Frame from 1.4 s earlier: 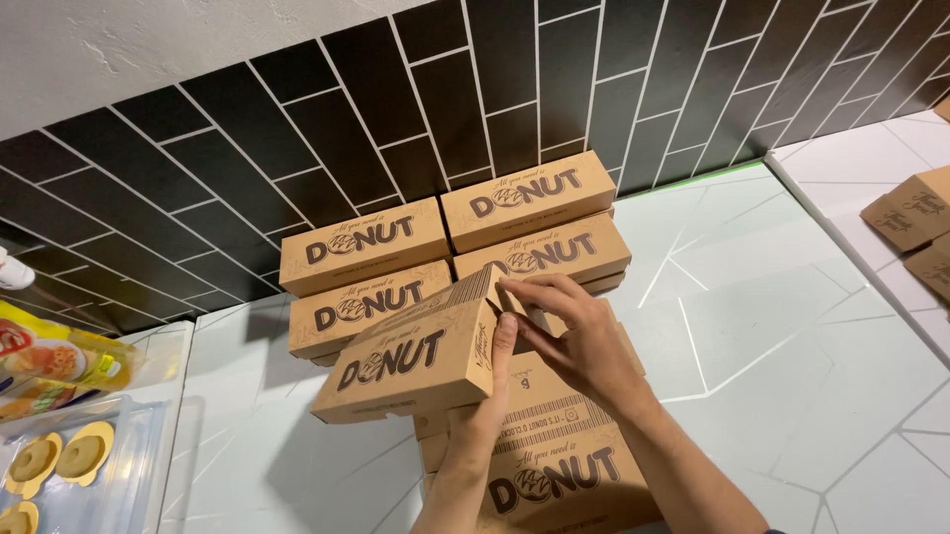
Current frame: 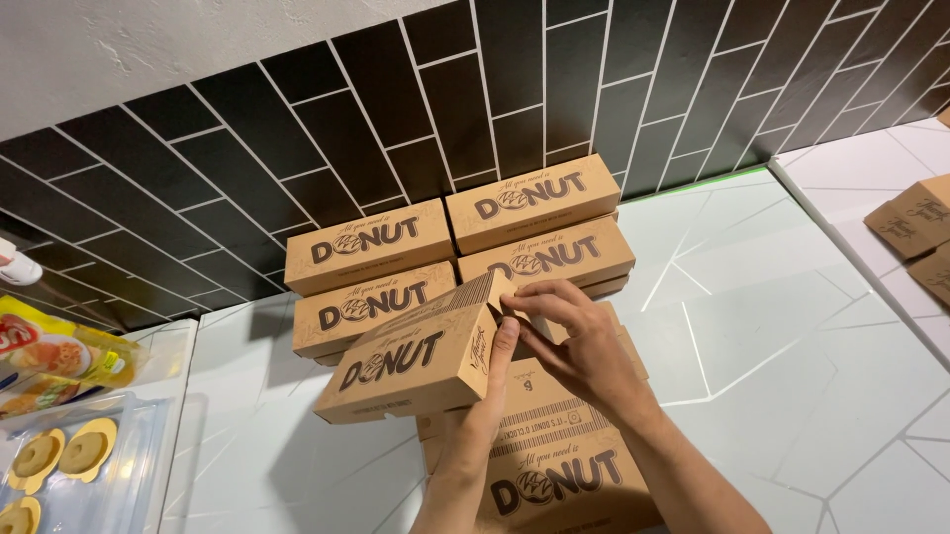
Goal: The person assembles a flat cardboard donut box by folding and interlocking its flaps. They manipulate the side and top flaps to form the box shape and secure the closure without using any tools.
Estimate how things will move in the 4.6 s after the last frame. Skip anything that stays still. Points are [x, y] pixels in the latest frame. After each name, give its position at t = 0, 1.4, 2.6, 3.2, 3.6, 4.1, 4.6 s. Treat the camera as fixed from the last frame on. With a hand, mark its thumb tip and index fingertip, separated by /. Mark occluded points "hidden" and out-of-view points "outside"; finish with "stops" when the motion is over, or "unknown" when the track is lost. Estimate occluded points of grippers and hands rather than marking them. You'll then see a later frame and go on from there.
brown cardboard donut box: [426, 353] [455, 376] [480, 383] [477, 385] [461, 379] [470, 377] [481, 374]
left hand: [512, 329]/[459, 299] [479, 359]/[482, 338] [528, 377]/[521, 347] [523, 383]/[520, 384] [470, 336]/[472, 334] [509, 353]/[515, 349] [535, 368]/[522, 333]
right hand: [513, 328]/[505, 300] [509, 345]/[489, 335] [524, 321]/[539, 344] [521, 316]/[539, 343] [499, 373]/[487, 328] [515, 332]/[503, 328] [529, 302]/[539, 331]

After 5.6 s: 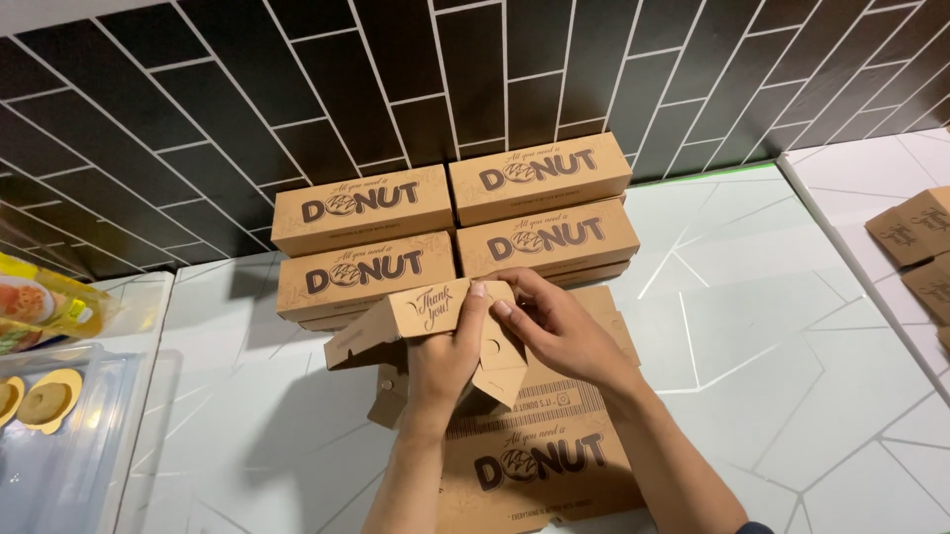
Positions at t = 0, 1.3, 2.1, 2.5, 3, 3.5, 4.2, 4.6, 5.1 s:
brown cardboard donut box: [433, 341] [435, 304] [423, 317] [418, 329] [425, 325] [423, 329] [426, 322] [427, 332] [429, 323]
left hand: [490, 298]/[466, 285] [538, 377]/[498, 281] [504, 304]/[482, 305] [493, 304]/[482, 311] [496, 309]/[466, 318] [517, 300]/[472, 287] [519, 301]/[476, 270] [511, 307]/[494, 296] [528, 301]/[463, 265]
right hand: [500, 303]/[482, 285] [506, 316]/[514, 242] [521, 297]/[513, 289] [510, 292]/[506, 301] [512, 285]/[506, 294] [514, 301]/[513, 288] [513, 312]/[526, 303] [521, 304]/[518, 300] [522, 306]/[520, 295]

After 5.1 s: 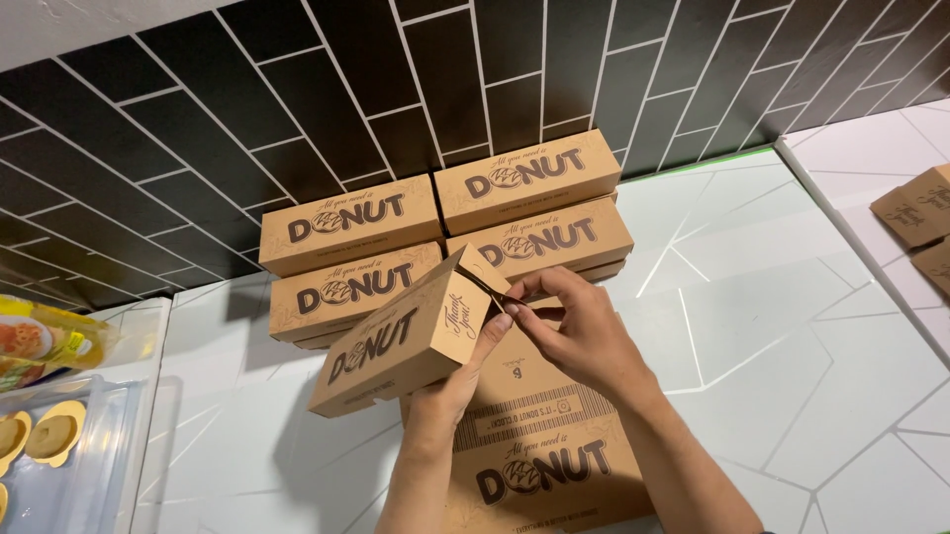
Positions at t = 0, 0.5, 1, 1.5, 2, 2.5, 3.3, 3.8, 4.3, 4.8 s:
brown cardboard donut box: [419, 334] [424, 333] [425, 333] [427, 331] [428, 329] [434, 332] [431, 328] [430, 324] [446, 318] [471, 315]
left hand: [517, 307]/[451, 272] [526, 318]/[466, 274] [528, 308]/[475, 266] [485, 296]/[458, 269] [473, 301]/[448, 274] [477, 309]/[454, 281] [473, 320]/[454, 290] [518, 317]/[485, 270] [518, 340]/[490, 290] [505, 340]/[508, 318]
right hand: [513, 311]/[511, 299] [516, 325]/[524, 310] [520, 320]/[527, 305] [523, 302]/[520, 295] [520, 292]/[516, 285] [526, 293]/[520, 290] [521, 292]/[511, 281] [517, 295]/[509, 285] [520, 317]/[514, 244] [515, 323]/[515, 264]

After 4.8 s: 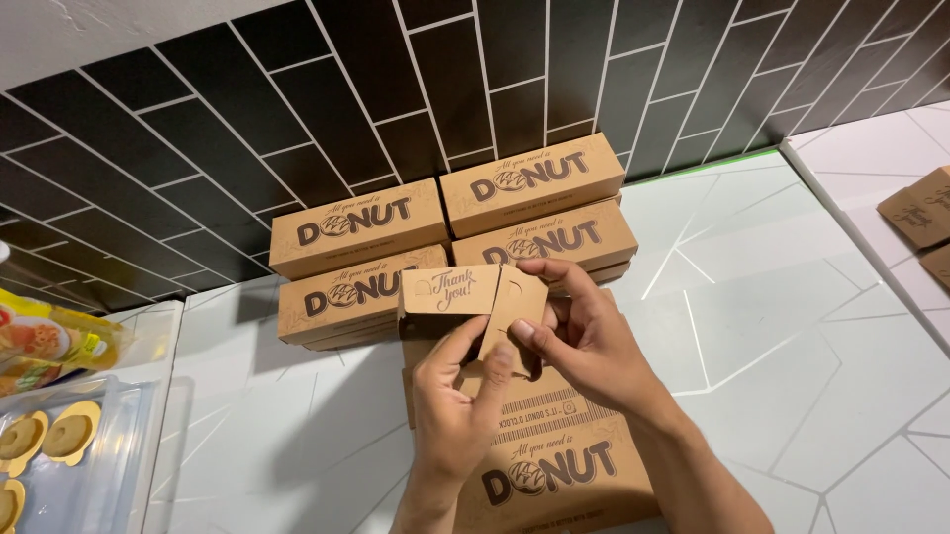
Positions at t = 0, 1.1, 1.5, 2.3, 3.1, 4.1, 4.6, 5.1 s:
brown cardboard donut box: [472, 319] [472, 339] [470, 341] [455, 351] [424, 352] [438, 354] stops
left hand: [506, 344]/[509, 322] [488, 353]/[484, 359] [467, 342]/[452, 387] [484, 372]/[470, 384] [460, 353]/[451, 367] [445, 342]/[441, 388] [450, 359]/[457, 378] [459, 371]/[458, 383]
right hand: [516, 327]/[516, 269] [501, 359]/[487, 312] [490, 375]/[478, 329] [503, 365]/[494, 326] [487, 329]/[480, 326] [473, 375]/[481, 339] [481, 392]/[477, 337] [488, 361]/[475, 338]

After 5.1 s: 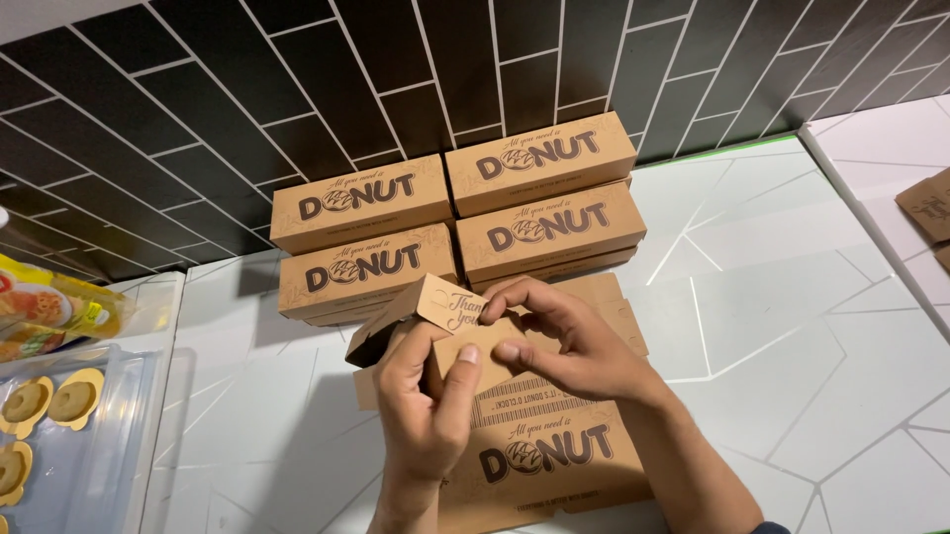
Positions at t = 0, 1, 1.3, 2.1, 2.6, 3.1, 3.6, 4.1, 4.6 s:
brown cardboard donut box: [448, 341] [445, 338] [447, 340] [450, 343] [456, 303] [471, 235] [474, 294] [540, 321] [548, 357]
left hand: [469, 354]/[467, 367] [501, 364]/[494, 349] [443, 336]/[451, 372] [423, 329]/[464, 374] [451, 323]/[459, 281] [368, 381]/[283, 288] [454, 389]/[317, 278] [536, 420]/[460, 296] [538, 429]/[518, 315]
right hand: [499, 345]/[487, 320] [495, 319]/[513, 309] [499, 351]/[491, 318] [490, 347]/[487, 301] [545, 293]/[541, 220] [651, 289]/[616, 220] [609, 267]/[632, 244] [636, 284]/[633, 292] [702, 295]/[685, 265]

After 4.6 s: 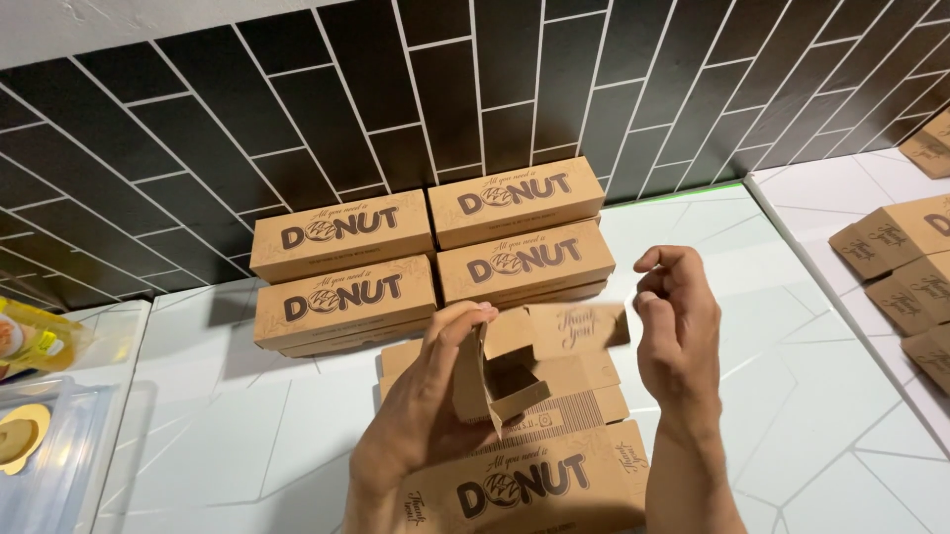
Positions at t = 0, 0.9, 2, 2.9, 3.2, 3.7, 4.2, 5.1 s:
brown cardboard donut box: [520, 356] [540, 360] [516, 326] [513, 326] [542, 306] [542, 312] [544, 318] [531, 331]
left hand: [511, 425]/[493, 317] [572, 462]/[516, 303] [508, 334]/[468, 294] [454, 329]/[481, 300] [477, 334]/[491, 296] [488, 334]/[492, 300] [483, 326]/[486, 304] [473, 349]/[461, 321]
right hand: [651, 300]/[636, 275] [565, 333]/[561, 358] [511, 396]/[518, 344] [603, 348]/[574, 301] [616, 283]/[625, 312] [540, 328]/[536, 314] [531, 326]/[529, 294] [520, 346]/[518, 317]

